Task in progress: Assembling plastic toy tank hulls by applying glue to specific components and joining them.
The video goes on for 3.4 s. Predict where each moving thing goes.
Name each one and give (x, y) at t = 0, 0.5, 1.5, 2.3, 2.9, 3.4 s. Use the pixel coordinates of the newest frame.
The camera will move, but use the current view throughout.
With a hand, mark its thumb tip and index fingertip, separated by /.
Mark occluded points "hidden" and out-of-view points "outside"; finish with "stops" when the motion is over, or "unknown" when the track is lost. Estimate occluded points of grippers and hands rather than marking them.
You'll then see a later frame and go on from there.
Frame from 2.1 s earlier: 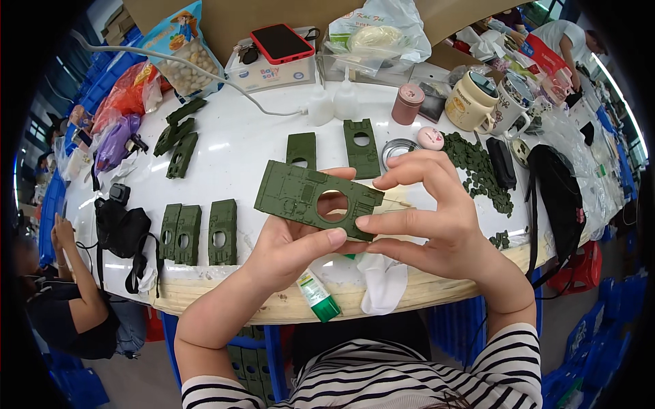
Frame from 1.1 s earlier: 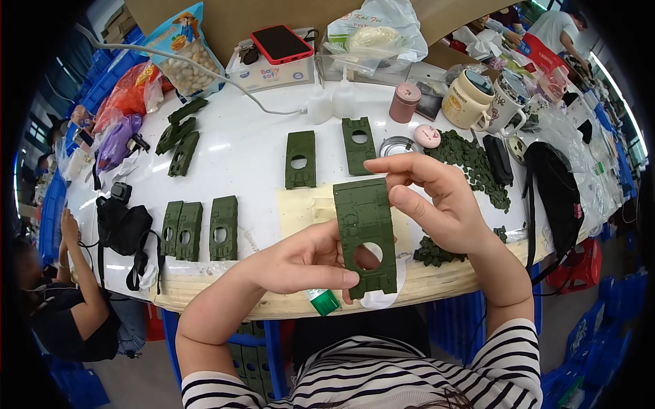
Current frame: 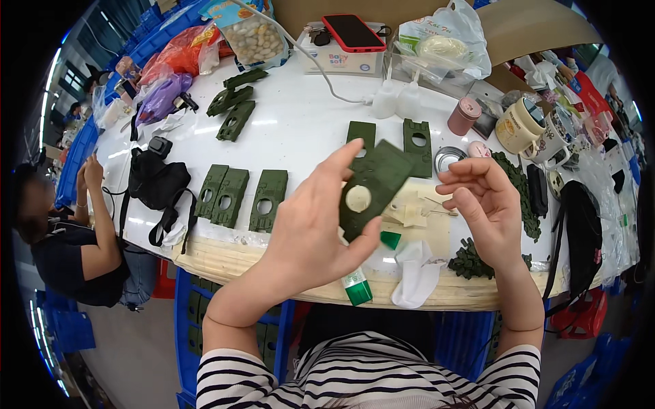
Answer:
green toy tank hull: (374, 189) (295, 200) (285, 202) stops
bunch of three green tank hulls: (237, 197) (237, 197) (239, 188) (172, 339) (226, 388) (239, 393)
left hand: (370, 223)/(356, 149) (299, 219)/(281, 183) (247, 196)/(222, 205) (168, 342)/(166, 346) (228, 401)/(220, 396) (236, 403)/(226, 395)
right hand: (453, 190)/(453, 172) (446, 200)/(449, 199) (447, 199)/(450, 200) (462, 187)/(453, 181) (461, 184)/(452, 179) (443, 198)/(446, 199)

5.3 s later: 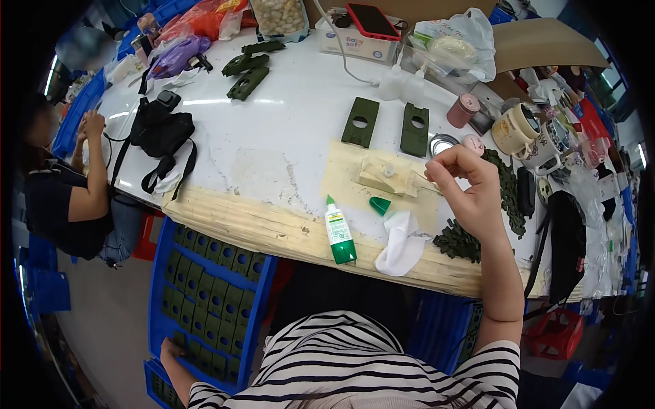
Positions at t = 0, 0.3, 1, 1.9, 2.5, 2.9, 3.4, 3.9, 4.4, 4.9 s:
green toy tank hull: (359, 123) (359, 123) (374, 115) (380, 79) (389, 91) (383, 83) (377, 79) (381, 79) (423, 107) (437, 128)
white and green glue bottle: (339, 232) (339, 232) (339, 232) (339, 232) (339, 232) (339, 232) (339, 232) (356, 253) (595, 285) (534, 169)
left hand: (185, 353)/(173, 342) (137, 288)/(132, 290) (369, 134)/(354, 114) (392, 104)/(377, 81) (393, 105)/(385, 92) (386, 97)/(377, 85) (386, 91)/(371, 81) (392, 98)/(377, 83) (419, 153)/(408, 106) (421, 158)/(419, 127)
right hand: (431, 168)/(434, 171) (445, 167)/(447, 170) (447, 160)/(450, 164) (483, 175)/(485, 173) (481, 174)/(487, 173) (487, 162)/(492, 163) (400, 218)/(384, 200) (369, 258)/(365, 253) (586, 343)/(599, 267) (558, 187)/(532, 156)

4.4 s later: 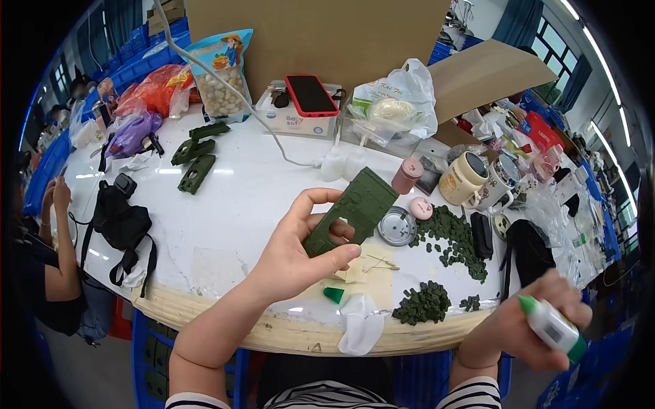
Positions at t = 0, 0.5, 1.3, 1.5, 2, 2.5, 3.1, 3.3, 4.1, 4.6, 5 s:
green toy tank hull: (351, 216) (367, 233) (304, 210) (307, 212) (313, 215) stops
white and green glue bottle: (553, 327) (475, 238) (476, 221) (474, 221) (476, 219) (475, 220) (469, 221) (461, 219) (453, 226) (485, 285) (487, 203)
green toy tank hull: (209, 130) (209, 130) (209, 130) (209, 130) (209, 130) (215, 130) (223, 185) (228, 189) (236, 190) (334, 241) (344, 273)
green toy tank hull: (196, 174) (196, 174) (196, 174) (196, 174) (196, 174) (196, 174) (201, 234) (195, 237) stops
left hand: (356, 251)/(342, 200) (360, 255)/(356, 217) (298, 203)/(294, 200) (300, 204)/(293, 198) (301, 202)/(294, 199) (219, 150)/(207, 131) (217, 201)/(207, 176) (222, 204)/(227, 171) (245, 181)/(245, 176) (341, 246)/(348, 205) (346, 285)/(361, 244)
right hand: (552, 377)/(558, 304) (500, 254)/(473, 221) (501, 217)/(479, 202) (499, 217)/(477, 202) (497, 215)/(479, 203) (496, 214)/(478, 205) (485, 219)/(465, 212) (473, 215)/(459, 213) (466, 225)/(440, 208) (459, 315)/(479, 268) (494, 218)/(465, 193)

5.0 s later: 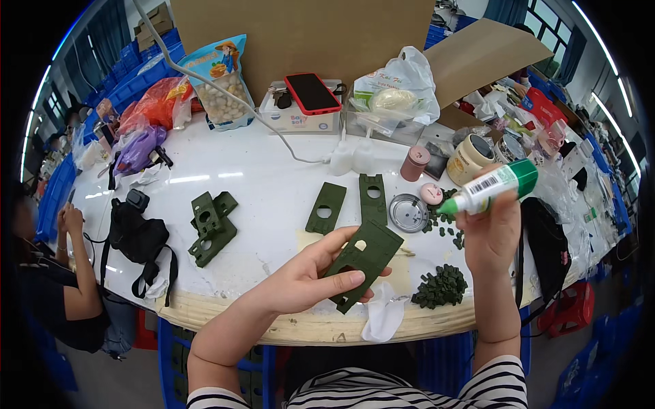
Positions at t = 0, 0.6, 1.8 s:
white and green glue bottle: (491, 187) (420, 231) (417, 237)
green toy tank hull: (361, 265) (369, 280) hidden
left hand: (364, 276)/(375, 235) (376, 291)/(388, 261) unknown
right hand: (499, 201)/(470, 178) (414, 243)/(405, 221) (401, 253)/(394, 236)

